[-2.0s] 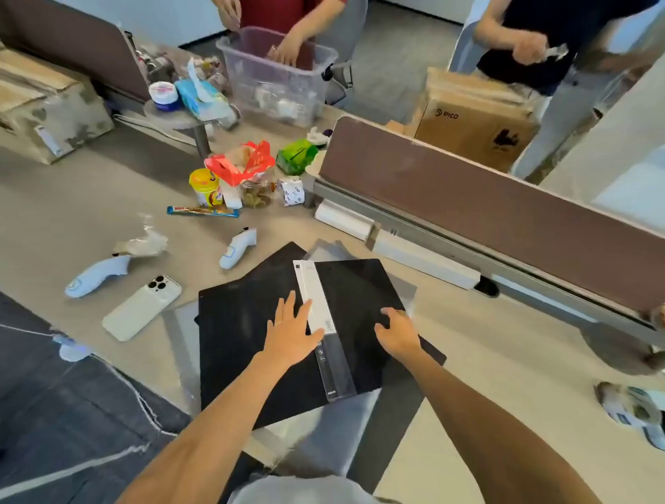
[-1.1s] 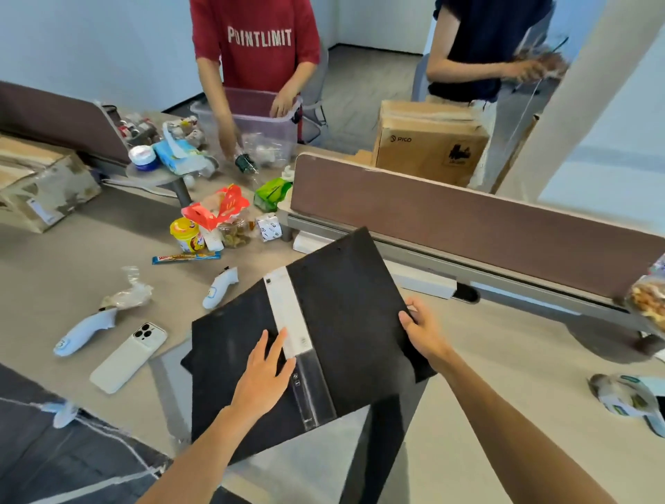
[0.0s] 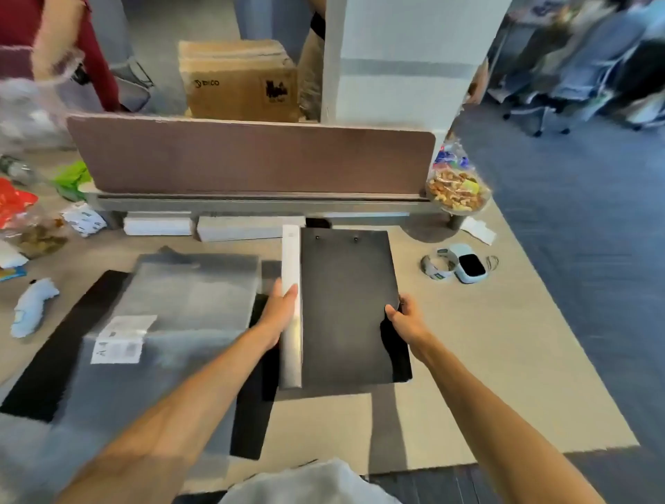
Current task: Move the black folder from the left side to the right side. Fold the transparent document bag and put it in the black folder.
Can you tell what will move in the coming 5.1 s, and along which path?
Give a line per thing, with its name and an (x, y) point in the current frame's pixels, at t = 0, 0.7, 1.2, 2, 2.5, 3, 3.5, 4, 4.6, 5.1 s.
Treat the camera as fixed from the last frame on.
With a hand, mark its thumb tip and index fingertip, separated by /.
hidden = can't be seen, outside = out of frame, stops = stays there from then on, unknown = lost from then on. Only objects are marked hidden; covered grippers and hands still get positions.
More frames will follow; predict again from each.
black folder with white spine label: (343, 309) (380, 330) stops
transparent document bag: (161, 353) (161, 353) (161, 353) (162, 345) (185, 249) (239, 294) (221, 272) (170, 311) (174, 344) (239, 343)
left hand: (295, 287)/(288, 279) (308, 332)/(311, 314) (200, 359)/(202, 340) (89, 308)/(87, 300) (97, 227)/(64, 220) (218, 310)/(214, 305) (173, 274)/(169, 260) (117, 298)/(119, 286) (224, 357)/(223, 319) (252, 376)/(261, 331)
right hand: (387, 308)/(387, 302) (382, 317)/(374, 309) (271, 334)/(265, 326) (244, 300)/(247, 293) (264, 239)/(267, 222) (260, 324)/(270, 322) (286, 284)/(292, 278) (251, 296)/(256, 312) (285, 333)/(284, 340) (344, 318)/(344, 325)

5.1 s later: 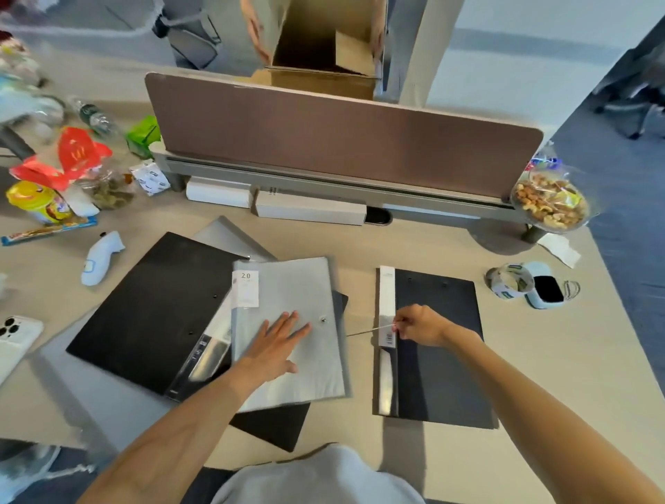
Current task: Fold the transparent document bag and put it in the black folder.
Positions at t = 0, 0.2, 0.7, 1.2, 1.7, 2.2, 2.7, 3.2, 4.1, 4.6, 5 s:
left hand: (294, 365)/(308, 321) (295, 367)/(315, 326) (294, 368)/(293, 307) (293, 370)/(310, 311) (294, 368)/(298, 307) (295, 367)/(295, 305) (295, 366)/(295, 305) (295, 366)/(296, 307) (261, 360)/(259, 318) (262, 361)/(258, 319) (257, 355)/(289, 324)
right hand: (398, 326)/(397, 333) (374, 321)/(376, 330) (309, 333)/(311, 334) (339, 312)/(345, 319) (331, 346)/(330, 337) (323, 312)/(329, 311) (335, 337)/(335, 330) (319, 334)/(324, 326) (317, 330)/(318, 320) (331, 310)/(329, 311) (349, 323)/(352, 318)

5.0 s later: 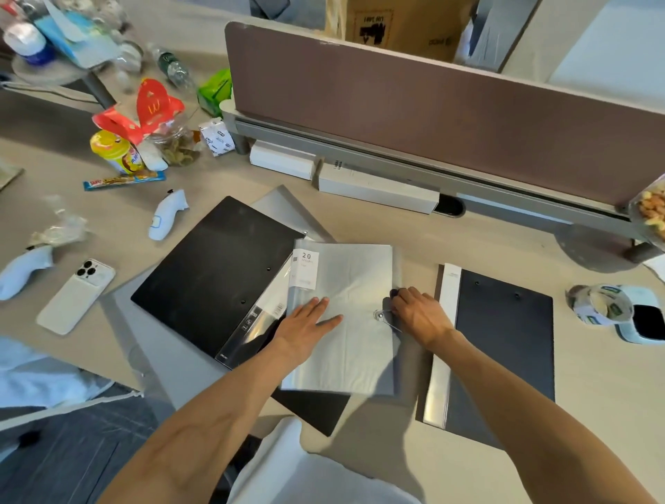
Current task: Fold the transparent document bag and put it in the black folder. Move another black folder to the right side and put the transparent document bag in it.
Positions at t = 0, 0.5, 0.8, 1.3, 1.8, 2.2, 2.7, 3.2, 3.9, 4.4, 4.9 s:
transparent document bag: (341, 317) (341, 318) (341, 318) (349, 323) (442, 344) (491, 367) (496, 360) (501, 356) stops
black folder with white spine label: (260, 307) (260, 307) (260, 307) (260, 307) (260, 307) (260, 307) (260, 307) (260, 307) (267, 304) (266, 293) (317, 255)
left hand: (304, 336)/(340, 310) (308, 338)/(342, 310) (306, 336)/(336, 306) (306, 310)/(298, 289) (397, 312)/(398, 294) (438, 348)/(437, 330) (451, 346)/(449, 328) (421, 340)/(417, 322) (265, 321)/(263, 291) (266, 317)/(254, 280) (261, 257)/(227, 230)
right hand: (402, 320)/(406, 315) (404, 344)/(393, 321) (381, 324)/(388, 321) (407, 312)/(408, 304) (505, 352)/(500, 347) (542, 368)/(543, 371) (546, 374)/(547, 376) (482, 337)/(477, 327) (375, 304)/(392, 299) (366, 297)/(375, 279) (397, 238)/(397, 210)

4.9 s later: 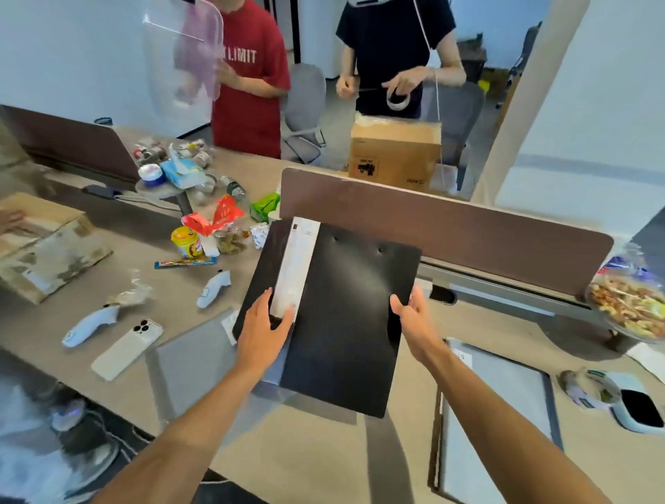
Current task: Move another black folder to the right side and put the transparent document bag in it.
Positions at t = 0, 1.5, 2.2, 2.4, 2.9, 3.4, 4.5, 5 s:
black folder with white spine label: (497, 426) (497, 426) (506, 435) (507, 433) (430, 404) hidden hidden hidden
transparent document bag: (501, 424) (501, 424) (505, 436) (505, 435) (427, 405) (363, 381) (431, 406) (431, 406)
black folder with white spine label: (332, 312) (366, 377) (366, 377) (366, 377) (366, 377) hidden hidden hidden
transparent document bag: (203, 369) (203, 369) (203, 369) (203, 369) (203, 369) (203, 369) (203, 369) (259, 353)
left hand: (292, 307)/(269, 289) (406, 394)/(410, 378) (475, 408)/(453, 386) (469, 402)/(444, 387) (405, 375)/(394, 361) (328, 355)/(324, 345) (393, 382)/(374, 368) (301, 382)/(300, 352)
right hand: (392, 300)/(392, 281) (480, 420)/(484, 407) (563, 451)/(555, 447) (563, 444)/(560, 438) (484, 411)/(479, 408) (410, 383)/(410, 379) (466, 391)/(466, 384) (354, 353)/(346, 347)

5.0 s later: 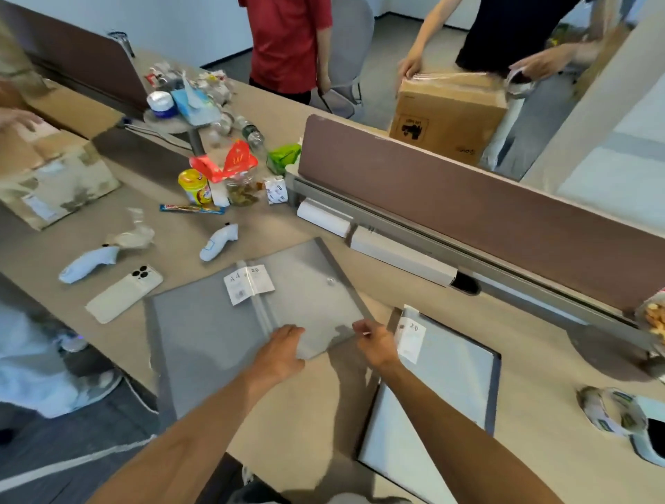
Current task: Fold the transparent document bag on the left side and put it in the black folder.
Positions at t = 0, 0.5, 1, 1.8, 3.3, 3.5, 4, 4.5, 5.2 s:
transparent document bag: (260, 317) (260, 314) (268, 313) (302, 244) (278, 326) (276, 327) (280, 341) (283, 356) (272, 359)
left hand: (300, 359)/(303, 326) (288, 371)/(303, 333) (285, 359)/(305, 326) (275, 291)/(266, 285) (276, 324)/(289, 301) (290, 341)/(304, 312) (291, 359)/(309, 329) (279, 370)/(291, 336) (256, 367)/(280, 340)
right hand: (360, 337)/(352, 329) (347, 344)/(342, 341) (347, 322)/(342, 323) (369, 318)/(364, 302) (351, 339)/(345, 343) (360, 348)/(354, 352) (370, 358)/(366, 363) (310, 365)/(306, 365) (308, 347)/(306, 354)

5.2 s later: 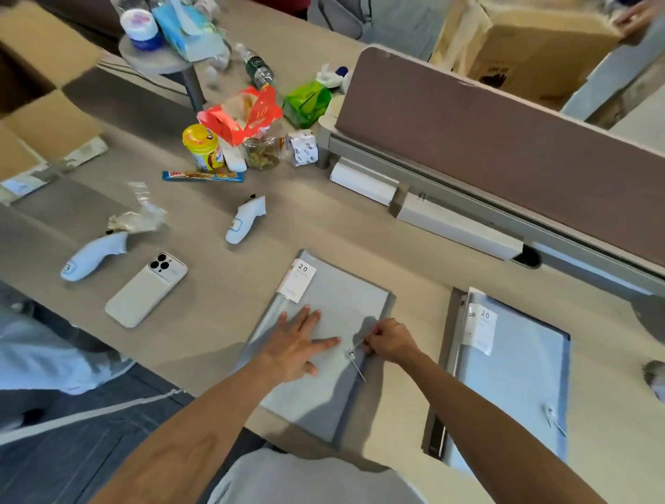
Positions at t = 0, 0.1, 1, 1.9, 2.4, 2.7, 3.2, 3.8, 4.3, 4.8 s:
transparent document bag: (317, 343) (318, 342) (326, 345) (321, 342) (324, 341) (323, 342) (328, 344) (445, 354) (523, 418) (522, 414)
left hand: (315, 367)/(337, 334) (316, 366)/(338, 333) (326, 367)/(334, 316) (327, 364)/(332, 314) (328, 364)/(333, 313) (305, 341)/(305, 306) (295, 321)/(278, 293) (413, 329)/(395, 292) (501, 398)/(471, 342) (491, 392)/(476, 344)
right hand: (370, 341)/(368, 349) (374, 346)/(374, 350) (360, 358)/(354, 344) (366, 364)/(369, 361) (355, 360)/(364, 363) (375, 355)/(374, 350) (388, 351)/(387, 340) (510, 358)/(514, 343) (589, 437)/(584, 441) (583, 414)/(570, 423)

